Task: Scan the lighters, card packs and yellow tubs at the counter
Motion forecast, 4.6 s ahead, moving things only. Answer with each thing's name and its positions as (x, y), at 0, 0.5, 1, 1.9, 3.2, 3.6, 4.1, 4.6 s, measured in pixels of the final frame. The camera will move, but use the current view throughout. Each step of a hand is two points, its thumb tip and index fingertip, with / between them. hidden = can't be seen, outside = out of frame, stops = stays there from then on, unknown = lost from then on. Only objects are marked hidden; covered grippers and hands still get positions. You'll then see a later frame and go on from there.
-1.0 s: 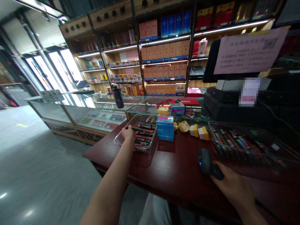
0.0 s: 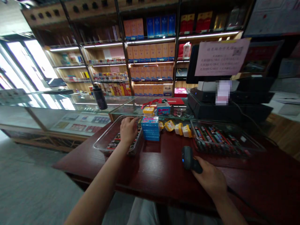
left hand: (136, 125)/(139, 119) (200, 132)/(205, 132) (203, 140)/(211, 141) (201, 137)/(209, 140) (174, 140)/(171, 137) (173, 146)/(169, 142) (172, 146)/(169, 142) (170, 143)/(167, 140)
right hand: (195, 166)/(194, 158) (194, 165)/(195, 157) (196, 164)/(196, 156) (195, 164)/(195, 157) (195, 166)/(195, 158) (193, 167)/(195, 159) (190, 170)/(192, 165) (196, 165)/(197, 159)

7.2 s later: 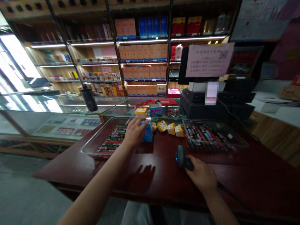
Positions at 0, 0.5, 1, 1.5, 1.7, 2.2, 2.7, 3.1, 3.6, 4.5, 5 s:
slim dark pen-shaped lighter: hidden hidden hidden (178, 127) (168, 138) (164, 141) (165, 141) (165, 141) (162, 140) (115, 133) (124, 135)
left hand: (145, 128)/(151, 122) (194, 134)/(199, 136) unknown
right hand: (188, 165)/(187, 157) (188, 163)/(188, 157) (188, 163)/(188, 157) (188, 164)/(188, 156) (188, 165)/(187, 157) (180, 169)/(182, 164) (178, 170)/(180, 166) (178, 170)/(180, 167) (186, 162)/(187, 154) (184, 163)/(184, 158) (185, 164)/(185, 158)

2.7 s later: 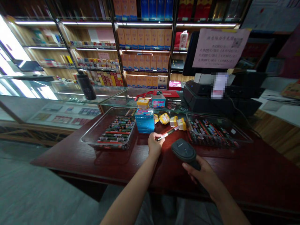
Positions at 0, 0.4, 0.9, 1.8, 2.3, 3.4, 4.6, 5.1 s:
slim dark pen-shaped lighter: (167, 134) (167, 134) (165, 132) (114, 123) (124, 126) hidden hidden hidden
left hand: (163, 139)/(161, 137) (163, 140)/(161, 137) (162, 136)/(159, 134) (108, 120)/(105, 118) (118, 130)/(121, 126) (148, 116)/(152, 108) (205, 124)/(208, 123) (167, 129)/(165, 127)
right hand: (183, 163)/(184, 159) (183, 163)/(183, 159) (188, 155)/(189, 147) (187, 156)/(186, 150) stops

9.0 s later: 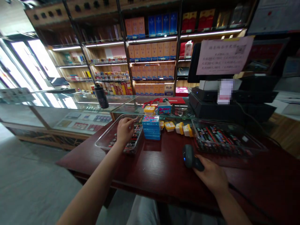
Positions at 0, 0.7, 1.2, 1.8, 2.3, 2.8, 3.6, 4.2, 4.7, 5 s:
black handheld barcode scanner: (191, 158) (190, 158) (197, 161) (190, 157) (191, 157) (188, 159) (190, 156) (191, 158) stops
slim black and red pen-shaped lighter: hidden hidden hidden (188, 125) (171, 140) (171, 139) (171, 138) (160, 135) (120, 136) (125, 141)
left hand: (134, 124)/(138, 120) (212, 133)/(217, 134) (215, 137)/(218, 139) (184, 128)/(179, 125) (170, 145)/(166, 142) (170, 145)/(166, 142) (168, 143)/(165, 140) (152, 133)/(151, 134) (113, 130)/(112, 133) (118, 136)/(118, 136)
right hand: (196, 164)/(195, 157) (196, 163)/(194, 154) (197, 162)/(196, 153) (196, 163)/(195, 155) (195, 164)/(194, 156) (186, 169)/(188, 169) (195, 164)/(194, 155) (197, 164)/(196, 156) stops

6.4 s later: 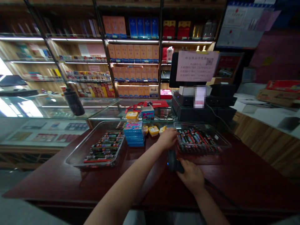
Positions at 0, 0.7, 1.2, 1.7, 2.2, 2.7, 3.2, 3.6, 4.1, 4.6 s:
black handheld barcode scanner: (173, 162) (174, 161) (174, 160) (174, 161) (175, 161) (169, 166) (168, 166) (174, 160) (174, 163) (174, 164)
slim red-edged pen-shaped lighter: hidden hidden hidden (169, 132) (159, 145) (157, 145) (157, 145) (157, 144) (119, 140) (109, 141)
left hand: (177, 139)/(181, 138) (184, 139)/(186, 139) (178, 133)/(181, 135) (167, 135)/(166, 131) (153, 146)/(153, 148) (147, 144)/(153, 147) (147, 144)/(153, 147) (149, 145)/(151, 148) (111, 137)/(112, 141) (102, 135)/(99, 138)
right hand: (179, 168)/(178, 159) (180, 166)/(178, 158) (180, 166)/(179, 158) (180, 167)/(179, 159) (177, 169)/(178, 160) (167, 178)/(169, 172) (165, 179)/(166, 173) (177, 168)/(177, 162) stops

